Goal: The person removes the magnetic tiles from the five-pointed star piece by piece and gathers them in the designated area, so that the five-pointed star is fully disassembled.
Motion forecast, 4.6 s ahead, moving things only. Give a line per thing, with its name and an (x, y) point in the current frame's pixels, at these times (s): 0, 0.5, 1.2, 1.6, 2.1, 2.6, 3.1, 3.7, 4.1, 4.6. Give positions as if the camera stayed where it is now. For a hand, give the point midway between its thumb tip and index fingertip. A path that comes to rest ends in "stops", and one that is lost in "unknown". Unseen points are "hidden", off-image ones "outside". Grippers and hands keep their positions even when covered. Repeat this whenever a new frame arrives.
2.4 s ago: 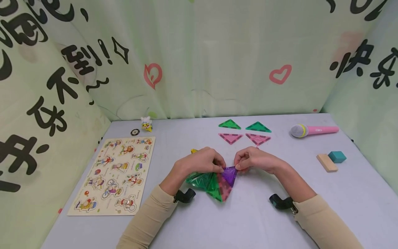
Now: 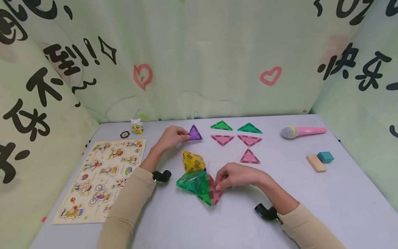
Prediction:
pink triangular magnetic tile: (215, 191) (215, 192) (215, 192) (215, 191) (216, 191) (215, 193) (216, 194) stops
left hand: (195, 136) (197, 131) (194, 130) (197, 132) (209, 155) (211, 171) (216, 181) stops

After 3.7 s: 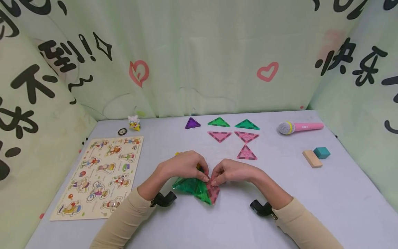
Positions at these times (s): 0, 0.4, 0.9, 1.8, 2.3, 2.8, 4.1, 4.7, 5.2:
pink triangular magnetic tile: (213, 192) (216, 194) (214, 191) (207, 162) (195, 139) (188, 138) stops
cluster of yellow, green and purple magnetic tiles: (189, 163) (189, 163) (189, 163) (189, 163) (189, 163) (189, 163) (189, 163) (182, 172) (177, 179)
left hand: (213, 178) (213, 178) (211, 176) (202, 152) (189, 136) (183, 137) (199, 153) (192, 161) (188, 166)
right hand: (217, 182) (218, 183) (220, 182) (219, 182) (219, 182) (218, 182) (217, 184) (215, 185) (212, 193)

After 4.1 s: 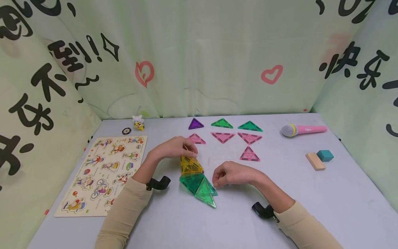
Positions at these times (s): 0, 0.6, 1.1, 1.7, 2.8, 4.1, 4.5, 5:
light green triangular magnetic tile: (205, 193) (206, 193) (207, 192) (206, 184) stops
teal triangular magnetic tile: (192, 183) (191, 185) (192, 188) (195, 191) stops
cluster of yellow, green and purple magnetic tiles: (191, 167) (188, 171) (183, 178) (180, 186) (176, 186) stops
left hand: (202, 153) (195, 161) (191, 166) (188, 176) (201, 178) stops
right hand: (220, 184) (217, 185) (214, 193) (218, 186) (220, 182) stops

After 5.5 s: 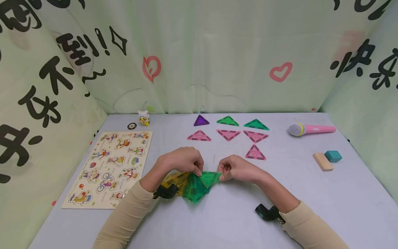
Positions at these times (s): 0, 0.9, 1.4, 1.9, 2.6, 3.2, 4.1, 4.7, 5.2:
light green triangular magnetic tile: (210, 178) (208, 171) (191, 147) (178, 138) stops
left hand: (206, 174) (205, 168) (188, 147) (177, 138) (174, 139) (180, 139) (198, 176) (203, 179) (204, 179)
right hand: (225, 176) (222, 178) (222, 180) (221, 182) (221, 183) (219, 184) (219, 182) stops

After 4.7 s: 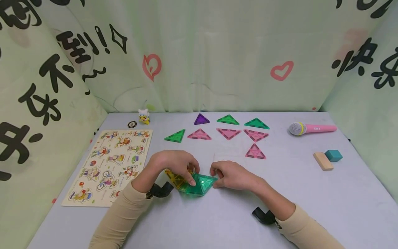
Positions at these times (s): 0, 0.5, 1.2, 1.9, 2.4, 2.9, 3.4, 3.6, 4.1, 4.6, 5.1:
teal triangular magnetic tile: (206, 183) (205, 182) (202, 182) (198, 182) (197, 182) (199, 177) (203, 173) (203, 172) (208, 168) (216, 157) (222, 154)
teal triangular magnetic tile: (195, 187) (194, 188) (193, 189) (190, 190) (188, 190) (192, 185) (197, 183) (199, 181) (204, 181) stops
left hand: (203, 178) (204, 178) (201, 176) (203, 177) (203, 177) (207, 171) (204, 170) (204, 169) (205, 168) (203, 171) (202, 173)
right hand: (218, 180) (218, 178) (218, 181) (215, 180) (214, 180) (211, 174) (214, 169) (215, 168) (219, 165) (229, 155) (236, 153)

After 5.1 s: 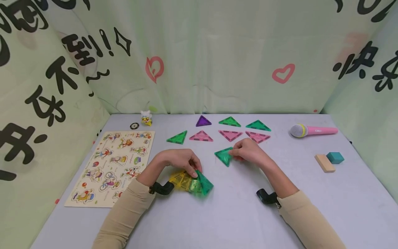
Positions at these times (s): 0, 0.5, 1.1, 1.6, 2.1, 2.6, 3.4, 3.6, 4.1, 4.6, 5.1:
teal triangular magnetic tile: (205, 184) (210, 181) (214, 175) (214, 173) (217, 170) (218, 169) (221, 168) (226, 160) (257, 142) (282, 142) (283, 149)
cluster of yellow, green and purple magnetic tiles: (187, 182) (191, 181) (196, 178) stops
left hand: (204, 174) (207, 170) (211, 166) (212, 165) (212, 163) (212, 164) (213, 164) (212, 164) (212, 164) (212, 164) (212, 168)
right hand: (237, 155) (235, 151) (223, 168) (222, 167) (224, 162) (225, 161) (228, 159) (233, 154) (264, 135) (285, 134) (287, 141)

